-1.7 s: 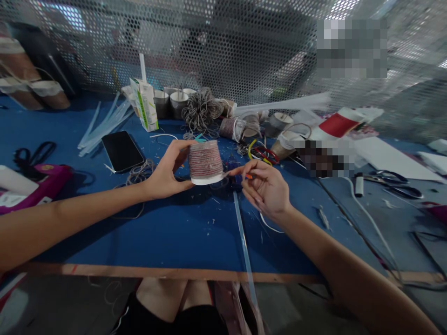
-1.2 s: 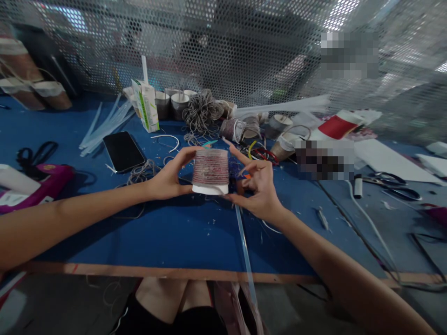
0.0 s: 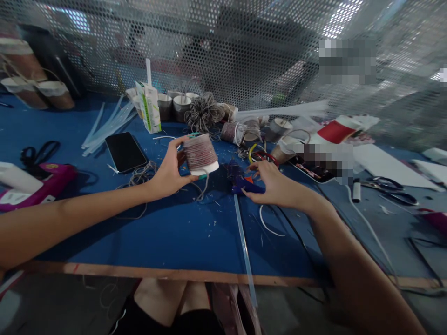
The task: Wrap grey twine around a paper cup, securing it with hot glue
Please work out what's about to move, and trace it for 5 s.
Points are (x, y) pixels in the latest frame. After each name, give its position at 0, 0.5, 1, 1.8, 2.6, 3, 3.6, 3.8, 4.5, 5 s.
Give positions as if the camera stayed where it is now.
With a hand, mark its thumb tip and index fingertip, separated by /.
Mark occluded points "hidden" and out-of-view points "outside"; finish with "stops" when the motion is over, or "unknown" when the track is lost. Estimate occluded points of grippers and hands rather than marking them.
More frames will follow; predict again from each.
blue hot glue gun: (241, 180) (255, 168) (257, 187) (256, 186) (264, 181) (263, 178) (237, 180) stops
right hand: (245, 191)/(247, 172) (244, 177)/(250, 175) (238, 191)/(245, 195) (241, 191)/(247, 194) (245, 187)/(253, 191) (244, 184)/(253, 187) (239, 189)/(254, 168) (236, 191)/(250, 178) (273, 165)/(264, 187) (264, 156)/(260, 177)

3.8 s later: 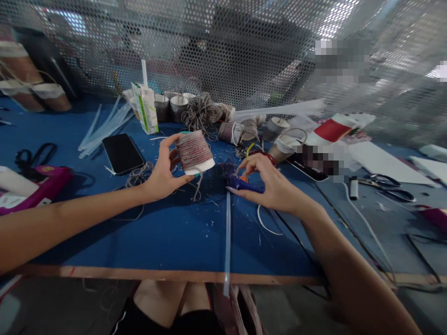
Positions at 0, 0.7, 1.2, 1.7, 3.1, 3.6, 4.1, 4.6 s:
twine-wrapped paper cup: (196, 153) (200, 157) (199, 158) (200, 161) stops
left hand: (197, 178)/(182, 137) (197, 182)/(188, 138) (194, 184)/(186, 139) (196, 182)/(194, 141) (194, 182)/(195, 144) (198, 185)/(194, 144) (197, 190)/(191, 144) (198, 190)/(193, 147)
right hand: (233, 190)/(246, 177) (268, 164)/(260, 186) (259, 155)/(256, 176) (254, 166)/(254, 164) (267, 160)/(261, 182) (262, 169)/(255, 196) (266, 160)/(267, 178) (260, 162)/(258, 183)

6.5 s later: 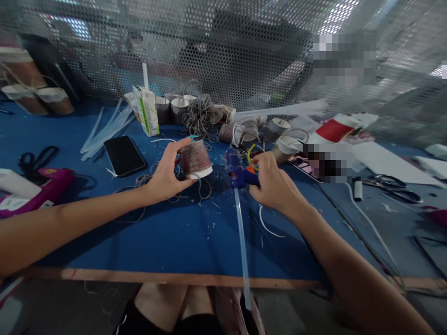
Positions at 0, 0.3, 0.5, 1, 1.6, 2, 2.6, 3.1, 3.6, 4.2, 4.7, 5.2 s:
blue hot glue gun: (239, 171) (264, 164) (267, 168) (236, 199) (233, 201) (234, 200) (238, 198) (240, 194) (241, 194) (244, 190) (245, 186) (242, 176)
right hand: (251, 180)/(246, 164) (247, 176)/(247, 166) (240, 178)/(245, 181) (230, 195)/(232, 200) (228, 197)/(235, 204) (228, 197)/(235, 204) (231, 194)/(238, 203) (233, 193)/(240, 202) (234, 193)/(240, 201) (237, 194)/(244, 199) (240, 191)/(247, 196) (248, 182)/(249, 176)

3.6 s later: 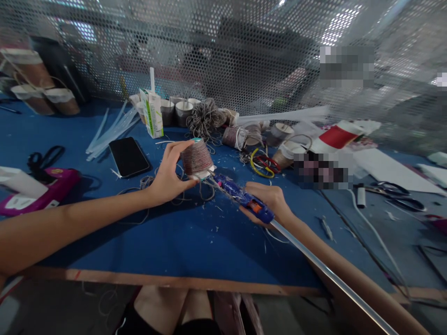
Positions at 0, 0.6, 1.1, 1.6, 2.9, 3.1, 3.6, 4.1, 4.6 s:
twine-wrapped paper cup: (198, 160) (197, 160) (199, 160) (200, 160) (204, 162) (203, 163) stops
blue hot glue gun: (244, 198) (248, 195) (249, 191) (245, 180) (237, 184) stops
left hand: (201, 178)/(194, 143) (202, 177)/(193, 142) (201, 178)/(194, 143) (200, 179)/(191, 142) (203, 184)/(197, 145) (201, 183)/(199, 145) (201, 185)/(200, 146) stops
right hand: (238, 197)/(243, 205) (241, 198)/(248, 203) (243, 195)/(251, 201) (251, 187)/(251, 180) (256, 181)/(244, 196) (251, 179)/(235, 182) (248, 179)/(234, 181) (249, 183)/(228, 175) (246, 180)/(239, 170)

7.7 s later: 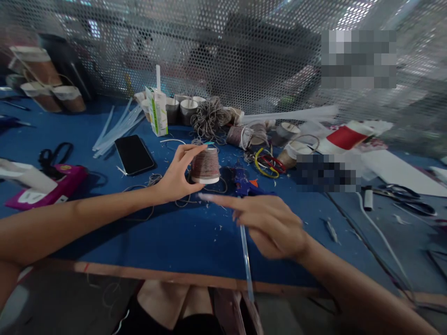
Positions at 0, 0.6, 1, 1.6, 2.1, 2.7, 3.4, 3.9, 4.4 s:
twine-wrapped paper cup: (205, 166) (210, 166) (211, 166) (211, 165) (213, 166) (214, 165) (214, 166) (215, 170) (220, 180)
left hand: (203, 182)/(209, 147) (207, 184)/(209, 148) (204, 184)/(207, 147) (205, 186)/(202, 148) (206, 187)/(204, 150) (206, 187)/(204, 150) (206, 186)/(204, 150) (206, 188)/(207, 154) (208, 198)/(216, 155)
right hand: (239, 224)/(239, 230) (241, 202)/(237, 207) (247, 199)/(243, 206) (260, 185)/(263, 191) (255, 196)/(258, 198) (247, 200)/(248, 199) (253, 193)/(254, 199) (256, 197)/(259, 203) (224, 197)/(234, 162)

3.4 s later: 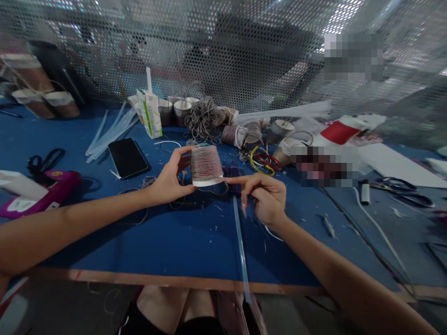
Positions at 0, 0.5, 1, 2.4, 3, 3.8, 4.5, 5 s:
twine-wrapped paper cup: (207, 166) (208, 169) (213, 179) (195, 155) stops
blue hot glue gun: (235, 180) (235, 180) (235, 180) hidden (251, 194) (250, 194) (256, 190) (258, 188)
left hand: (201, 186)/(196, 150) (200, 189)/(199, 153) (203, 199)/(208, 155) (199, 174)/(185, 135) (202, 179)/(190, 140) (202, 179)/(189, 144) (200, 178)/(185, 144) (200, 178)/(184, 144)
right hand: (247, 192)/(248, 197) (249, 195)/(252, 201) (219, 197)/(226, 160) unknown

